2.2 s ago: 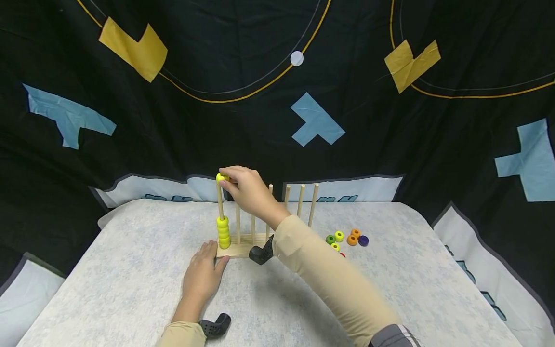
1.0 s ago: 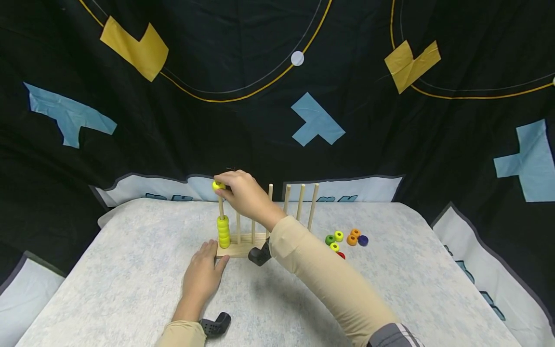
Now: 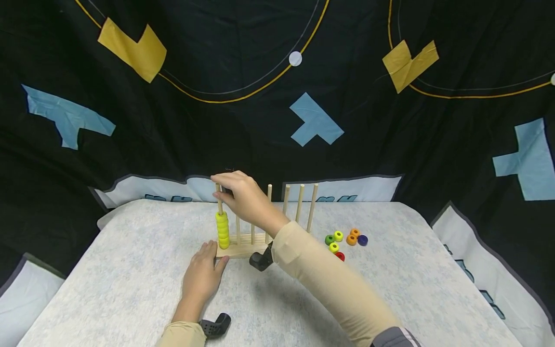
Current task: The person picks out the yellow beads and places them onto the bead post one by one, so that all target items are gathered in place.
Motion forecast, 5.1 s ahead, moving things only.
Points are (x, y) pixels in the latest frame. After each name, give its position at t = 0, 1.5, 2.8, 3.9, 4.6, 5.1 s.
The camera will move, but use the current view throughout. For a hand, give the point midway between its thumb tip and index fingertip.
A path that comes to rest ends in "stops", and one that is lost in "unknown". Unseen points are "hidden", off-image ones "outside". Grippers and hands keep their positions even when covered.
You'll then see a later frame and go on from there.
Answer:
yellow bead: (338, 236) (338, 236) (337, 235) (323, 232) (281, 237) (252, 225)
right hand: (207, 188) (283, 244) (327, 233) (311, 232) (269, 236) (242, 225)

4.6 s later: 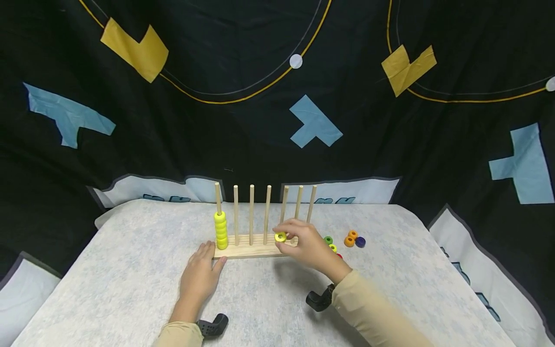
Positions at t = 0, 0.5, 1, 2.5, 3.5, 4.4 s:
yellow bead: (280, 237) (251, 225) (235, 198) (217, 189) (220, 208) (220, 208)
right hand: (268, 237) (241, 225) (224, 199) (207, 190) (211, 191) (245, 217)

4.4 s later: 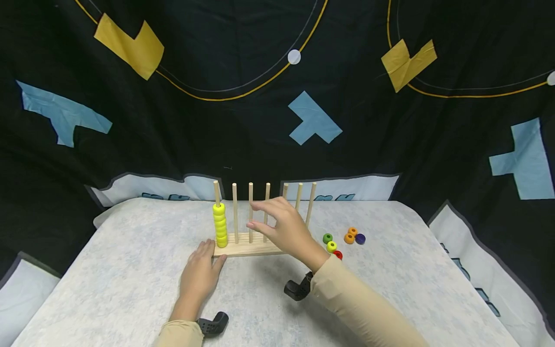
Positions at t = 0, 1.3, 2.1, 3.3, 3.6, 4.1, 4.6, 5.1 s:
yellow bead: (331, 247) (331, 247) (333, 245) (264, 213) (245, 196) (222, 177) (214, 179) (214, 180)
right hand: (244, 215) (328, 246) (323, 243) (257, 214) (239, 197) (216, 178) (209, 179) (208, 182)

